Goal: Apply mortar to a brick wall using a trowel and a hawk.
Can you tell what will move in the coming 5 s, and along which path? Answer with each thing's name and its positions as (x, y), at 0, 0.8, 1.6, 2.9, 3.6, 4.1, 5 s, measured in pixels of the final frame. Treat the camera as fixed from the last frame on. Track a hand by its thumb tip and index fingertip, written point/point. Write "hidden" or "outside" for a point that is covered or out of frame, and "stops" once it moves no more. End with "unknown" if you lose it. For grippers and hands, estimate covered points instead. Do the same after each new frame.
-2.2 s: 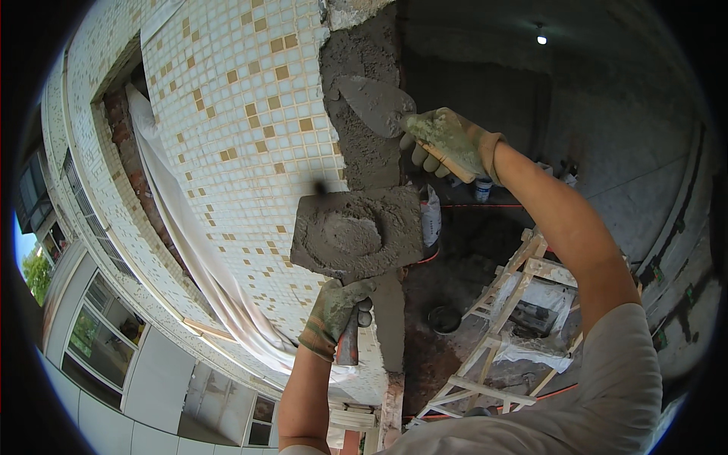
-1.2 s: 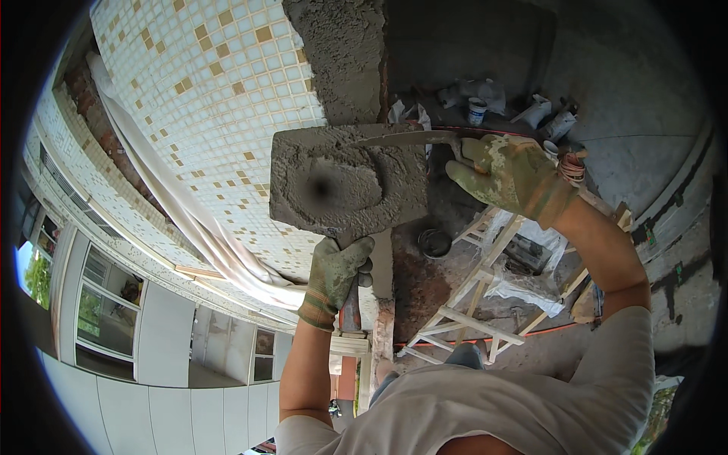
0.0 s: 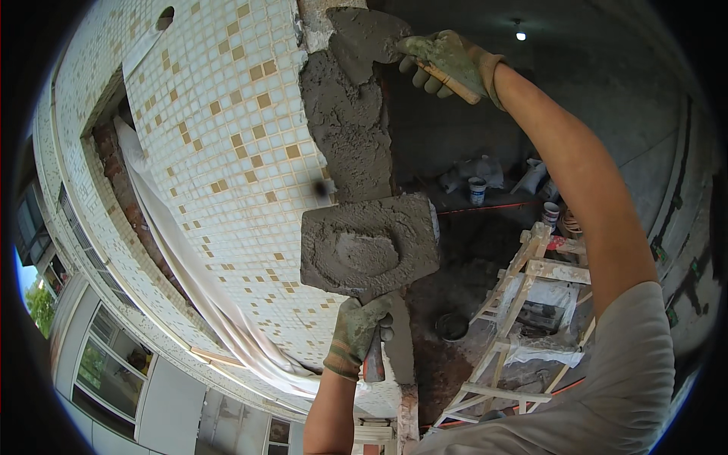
pointed steel trowel with wooden handle: (378, 35) (380, 6) (383, 130) (393, 104) (398, 65) (418, 165) (417, 144)
rectangular mortar hawk with handle: (369, 247) (383, 255) (377, 258) (380, 255) (381, 255) (380, 261) (411, 274)
left hand: (391, 301)/(390, 302) (404, 305)/(404, 308) (398, 309)/(397, 308) (401, 306)/(401, 307) (401, 307)/(399, 310) (400, 312)/(398, 315) (434, 327)/(430, 327)
right hand: (413, 44)/(402, 69) (414, 27)/(437, 29) (410, 135)/(421, 154) (423, 103)/(431, 121) (429, 76)/(432, 105) (448, 187)/(465, 203) (440, 195)/(436, 189)

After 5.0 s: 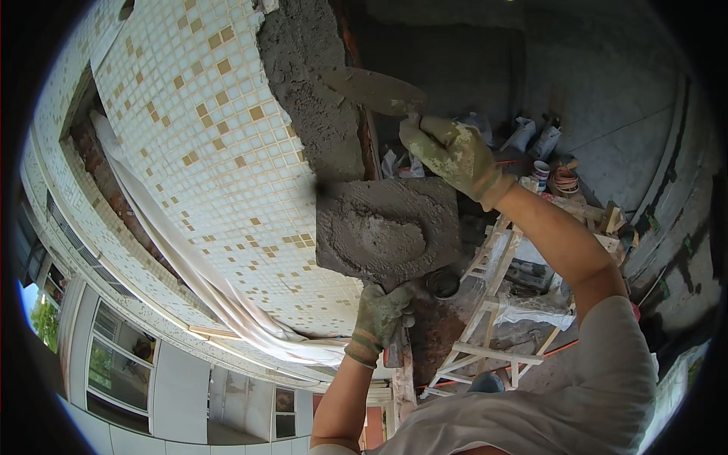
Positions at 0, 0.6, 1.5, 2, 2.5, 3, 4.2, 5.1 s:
pointed steel trowel with wooden handle: (384, 92) (364, 52) (364, 105) (360, 102) (308, 127) (306, 96) (327, 89) (356, 48)
rectangular mortar hawk with handle: (387, 230) (368, 220) (359, 257) (362, 248) (349, 241) (348, 237) (343, 234) (353, 247)
left hand: (414, 286)/(410, 285) (397, 268)/(395, 273) (384, 302)/(382, 305) (387, 291)/(385, 294) (377, 284)/(376, 283) (376, 281)/(375, 283) (367, 283)/(366, 280) (378, 294)/(376, 295)
right hand: (411, 144)/(407, 138) (393, 60)/(415, 78) (388, 136)/(372, 145) (386, 138)/(365, 154) (315, 152)/(313, 173) (323, 112)/(317, 137) (352, 115)/(336, 138) (392, 100)/(404, 90)

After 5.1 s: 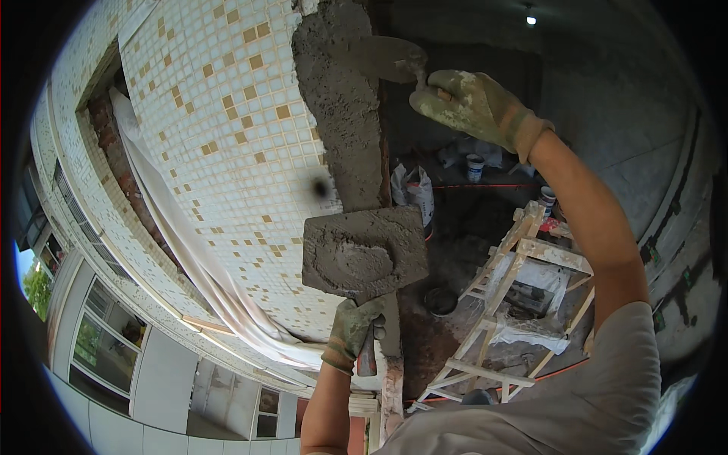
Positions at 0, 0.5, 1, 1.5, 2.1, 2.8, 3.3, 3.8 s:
pointed steel trowel with wooden handle: (392, 59) (413, 276) (461, 283) (462, 232) (390, 22) (341, 9) (355, 5) (343, 23)
rectangular mortar hawk with handle: (364, 253) (395, 259) (418, 267) (426, 267) (415, 265) (353, 179) (350, 175) (346, 177)
left hand: (383, 302)/(381, 302) (416, 318)/(414, 321) (435, 321)/(434, 325) (438, 318)/(438, 322) (434, 321)/(435, 321) (372, 245)/(370, 248) (370, 237)/(371, 237) (370, 235)/(370, 236)
right hand: (422, 114)/(432, 105) (475, 287)/(459, 272) (506, 296)/(498, 292) (498, 267)/(505, 259) (441, 100)/(432, 86) (355, 33)/(343, 52) (377, 37)/(364, 56) (353, 42)/(353, 62)

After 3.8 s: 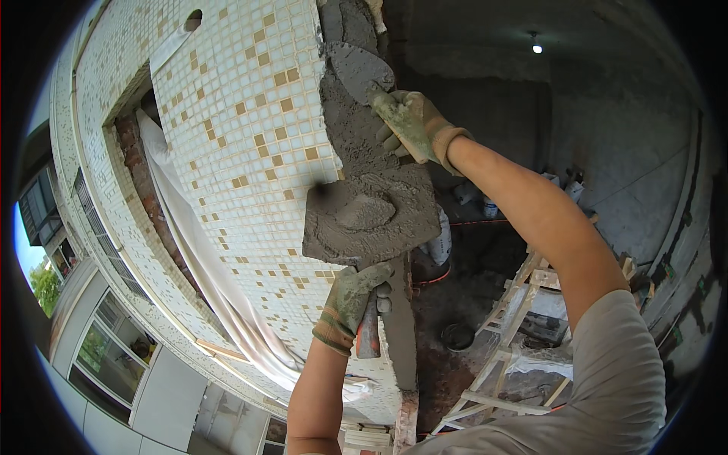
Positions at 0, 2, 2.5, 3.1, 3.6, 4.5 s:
pointed steel trowel with wooden handle: (365, 75) (427, 235) (434, 209) outside (385, 10) outside
rectangular mortar hawk with handle: (370, 217) (404, 275) (409, 250) (369, 214) (362, 206) (364, 206)
left hand: (391, 269)/(391, 270) (422, 327)/(418, 331) (423, 313)/(420, 320) (389, 279)/(385, 279) (377, 261)/(378, 266) (381, 268)/(381, 268)
right hand: (375, 93)/(375, 111) (488, 265)/(465, 262) (494, 237)/(478, 224) (376, 5)/(365, 22) (405, 27)/(395, 42) outside/(400, 18)

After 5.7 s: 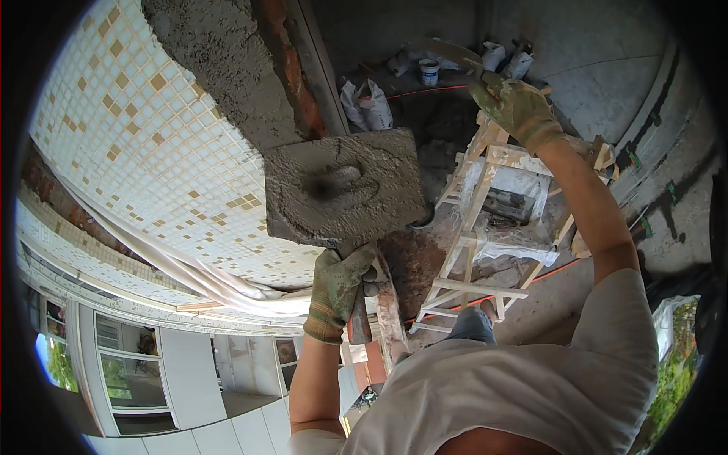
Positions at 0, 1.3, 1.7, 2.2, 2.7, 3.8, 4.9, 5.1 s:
pointed steel trowel with wooden handle: (453, 52) hidden hidden hidden hidden hidden (361, 135) (349, 139)
rectangular mortar hawk with handle: (344, 189) (151, 85) (114, 49) (117, 75) (139, 92) (169, 96) (337, 202) (313, 181)
left hand: (373, 248)/(370, 253) (166, 165)/(193, 159) (117, 88)/(137, 87) (116, 130)/(151, 120) (145, 135)/(179, 126) (168, 179)/(204, 165) (377, 262)/(379, 258) (357, 256)/(358, 249)

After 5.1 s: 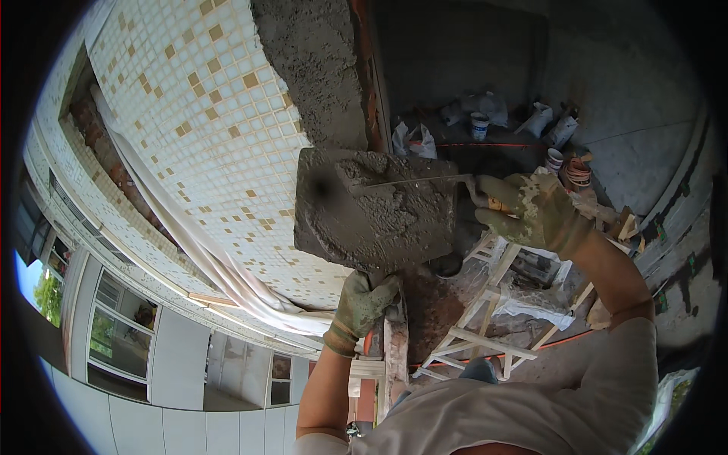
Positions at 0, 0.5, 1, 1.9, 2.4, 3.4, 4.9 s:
pointed steel trowel with wooden handle: (416, 181) outside outside outside outside outside outside
rectangular mortar hawk with handle: (374, 210) (392, 207) (360, 201) (361, 183) (361, 181) (336, 181) (351, 178)
left hand: (399, 283)/(400, 278) (415, 280)/(417, 278) (382, 272)/(390, 265) (380, 251)/(389, 243) (376, 250)/(386, 241) (354, 243)/(366, 234) (348, 253)/(358, 244)
right hand: (496, 216)/(488, 195) outside outside outside outside outside/(350, 12) outside

